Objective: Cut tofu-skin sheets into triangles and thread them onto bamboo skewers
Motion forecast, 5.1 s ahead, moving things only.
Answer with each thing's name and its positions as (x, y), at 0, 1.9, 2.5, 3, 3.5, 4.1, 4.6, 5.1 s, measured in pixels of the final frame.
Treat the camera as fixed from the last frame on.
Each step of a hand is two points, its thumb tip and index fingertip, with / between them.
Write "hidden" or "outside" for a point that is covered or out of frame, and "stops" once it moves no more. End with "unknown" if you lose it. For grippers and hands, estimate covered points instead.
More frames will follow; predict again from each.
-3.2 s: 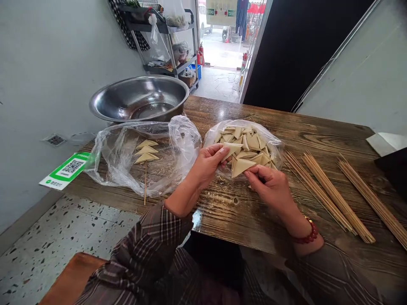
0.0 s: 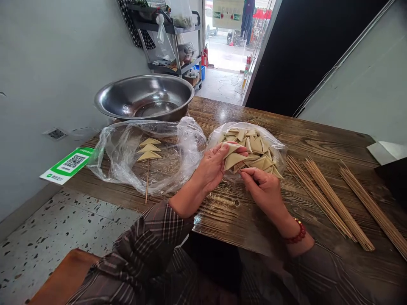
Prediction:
bamboo skewer with tofu-skin triangle: (235, 159) hidden (249, 167) (244, 169) stops
folded tofu-skin triangle: (231, 148) hidden (243, 156) (238, 159) stops
folded tofu-skin triangle: hidden (267, 187) (225, 140) (225, 141) (227, 141) (226, 141) (228, 142) (231, 144)
left hand: (232, 143)/(239, 146) (261, 201)/(263, 197) (223, 141)/(223, 138) (221, 141)/(223, 138) (224, 142)/(224, 140) (222, 142)/(223, 139) (227, 142)/(225, 139) (232, 145)/(228, 143)

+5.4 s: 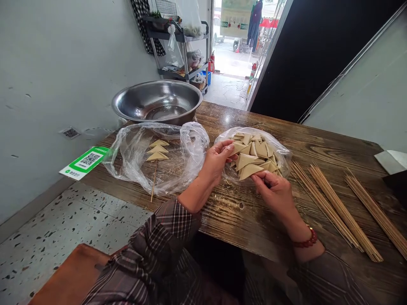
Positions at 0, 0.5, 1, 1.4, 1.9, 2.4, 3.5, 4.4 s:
bamboo skewer with tofu-skin triangle: (249, 170) (247, 172) (246, 171) (245, 171) (242, 169) (242, 168) (241, 169) (212, 166)
folded tofu-skin triangle: (245, 160) (243, 162) (242, 160) (241, 161) (239, 159) (238, 158) (238, 159) (203, 154)
folded tofu-skin triangle: (238, 147) (237, 146) (239, 150) (239, 149) (236, 148) (235, 147) (235, 148) (194, 144)
left hand: (237, 145)/(235, 143) (238, 144)/(242, 146) stops
right hand: (253, 177)/(251, 183) (250, 179)/(249, 184) (248, 176)/(246, 184) (247, 177)/(247, 185) (246, 178)/(242, 179) (245, 177)/(242, 180) (243, 175)/(241, 180) (216, 180)/(211, 179)

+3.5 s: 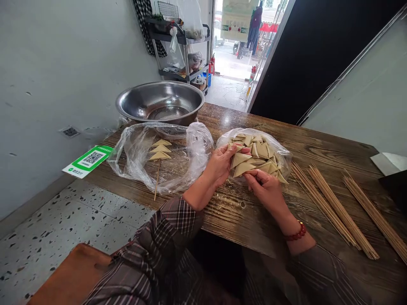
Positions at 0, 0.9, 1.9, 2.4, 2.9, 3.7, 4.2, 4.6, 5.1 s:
bamboo skewer with tofu-skin triangle: (243, 169) (217, 164) (181, 153) (181, 152) (181, 148) stops
folded tofu-skin triangle: (240, 158) (208, 153) (180, 147) (181, 146) (181, 142) stops
folded tofu-skin triangle: (237, 148) (199, 143) (177, 142) (179, 141) (180, 137) stops
thin bamboo skewer: hidden hidden hidden hidden hidden hidden (303, 174) (296, 173) (284, 182)
right hand: (245, 175)/(243, 179) (220, 177)/(216, 177) (182, 164)/(182, 163) (181, 163)/(182, 164) (238, 156)/(234, 152) (302, 180)/(302, 181) (311, 179)/(310, 179) (292, 176)/(291, 181) (273, 185)/(278, 190)

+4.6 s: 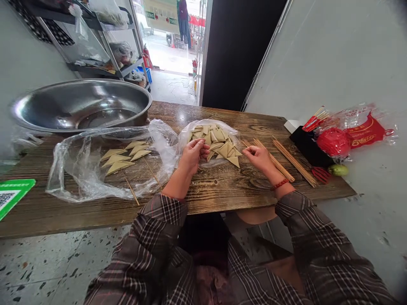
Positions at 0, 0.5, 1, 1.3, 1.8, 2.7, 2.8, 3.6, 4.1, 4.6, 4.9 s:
thin bamboo skewer: (246, 147) (240, 156) (227, 140) (227, 141) (229, 131) (217, 153) (216, 153) (212, 153) stops
folded tofu-skin triangle: hidden hidden hidden hidden (216, 142) (199, 140) (199, 140) (201, 141) stops
right hand: (244, 150)/(245, 155) (234, 161)/(238, 164) (224, 147)/(223, 147) (225, 148)/(226, 145) (221, 142)/(225, 144) (214, 150)/(211, 154) (215, 152)/(210, 155) (217, 159)/(208, 154) stops

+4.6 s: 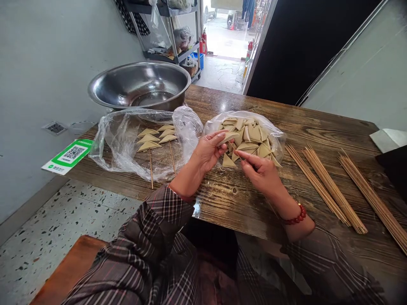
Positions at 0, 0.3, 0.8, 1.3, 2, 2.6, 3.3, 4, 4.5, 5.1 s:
thin bamboo skewer: (238, 153) (238, 154) (239, 153) (240, 152) (239, 153) (240, 153) (240, 152) (251, 141) (254, 140) (241, 150)
folded tofu-skin triangle: (230, 136) (231, 137) (234, 138) (237, 140) (234, 142) (237, 144) (239, 144) (249, 134) (252, 133) (238, 143)
folded tofu-skin triangle: hidden hidden hidden hidden hidden hidden hidden (231, 162) (231, 152) (215, 129)
left hand: (228, 134)/(230, 132) (228, 135)/(232, 132) (234, 137)/(233, 132) (235, 135)/(235, 131) (234, 133)/(241, 139) (237, 137)/(245, 142) (238, 137)/(243, 140) (227, 164)/(232, 160) (230, 156)/(231, 155) (220, 130)/(213, 130)
right hand: (243, 163)/(234, 153) (243, 163)/(234, 153) (243, 161)/(235, 152) (242, 160)/(233, 150) (240, 161)/(233, 155) (238, 158)/(233, 156) (238, 157)/(232, 154) (255, 149)/(248, 145) (257, 148)/(251, 144) (246, 158)/(239, 154)

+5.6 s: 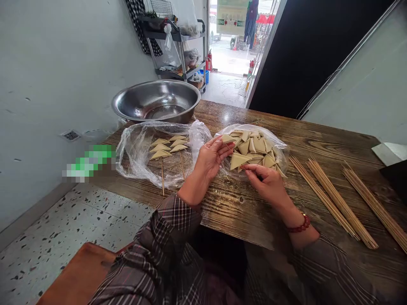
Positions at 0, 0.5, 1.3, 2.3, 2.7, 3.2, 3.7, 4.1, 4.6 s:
folded tofu-skin triangle: (228, 139) (228, 138) (229, 139) (229, 142) (230, 144) (233, 145) stops
left hand: (224, 139)/(226, 138) (224, 138)/(227, 138) (229, 143)/(228, 143) (229, 140)/(232, 143) (233, 141)/(235, 144) (236, 142)/(238, 144) (238, 142)/(241, 145) (233, 138)/(238, 141) (234, 141)/(238, 144)

